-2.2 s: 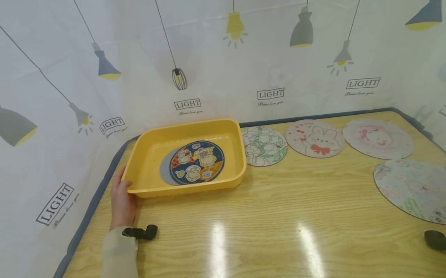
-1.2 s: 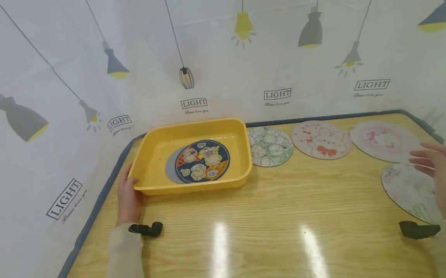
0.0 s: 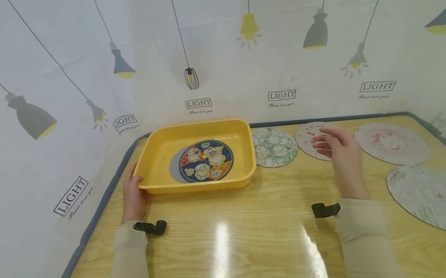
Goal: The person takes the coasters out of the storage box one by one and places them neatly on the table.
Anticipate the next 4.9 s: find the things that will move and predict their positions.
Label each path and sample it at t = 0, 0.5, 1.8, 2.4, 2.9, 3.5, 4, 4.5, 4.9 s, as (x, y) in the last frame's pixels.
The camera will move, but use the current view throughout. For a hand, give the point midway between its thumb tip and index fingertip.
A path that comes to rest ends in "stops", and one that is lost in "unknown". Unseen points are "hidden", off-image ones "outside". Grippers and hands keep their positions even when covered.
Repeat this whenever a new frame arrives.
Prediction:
right hand: (319, 131) (297, 129) (243, 131) (222, 140) (216, 152) (219, 159) (218, 152) stops

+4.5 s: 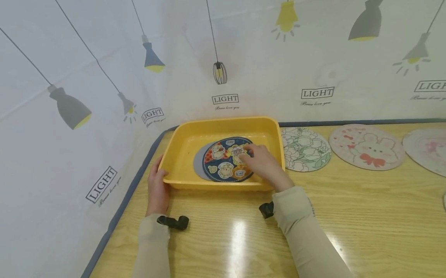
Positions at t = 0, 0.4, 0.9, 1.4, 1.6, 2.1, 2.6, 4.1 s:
dark blue cartoon coaster: (229, 160) (229, 160) (229, 159) (224, 162) (222, 162) (220, 162) (220, 161) (227, 159)
right hand: (241, 149) (243, 151) (241, 152) (238, 157) (237, 161) (239, 166) (238, 164) (241, 153)

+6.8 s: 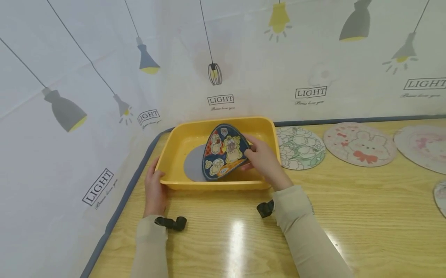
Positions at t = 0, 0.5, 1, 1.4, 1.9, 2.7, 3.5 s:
dark blue cartoon coaster: (226, 152) (225, 150) (226, 154) (225, 151) (225, 144) (236, 140) (271, 151)
right hand: (241, 141) (243, 140) (240, 142) (242, 141) (250, 137) (265, 135) (303, 148)

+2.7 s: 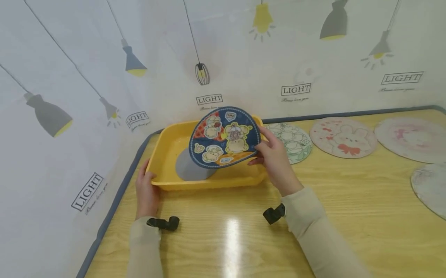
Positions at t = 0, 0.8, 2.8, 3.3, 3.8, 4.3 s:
dark blue cartoon coaster: (225, 138) (260, 147) (397, 145) (390, 155) (383, 166) (373, 174)
right hand: (253, 133) (290, 144) (428, 137) unknown

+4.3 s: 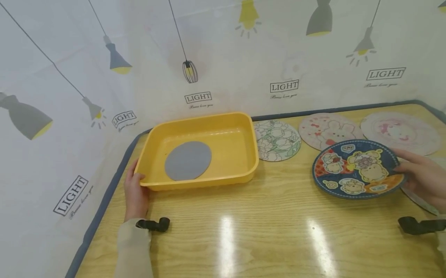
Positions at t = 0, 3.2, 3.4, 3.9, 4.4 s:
dark blue cartoon coaster: (359, 169) (365, 185) stops
right hand: (383, 154) (392, 170) (389, 170) stops

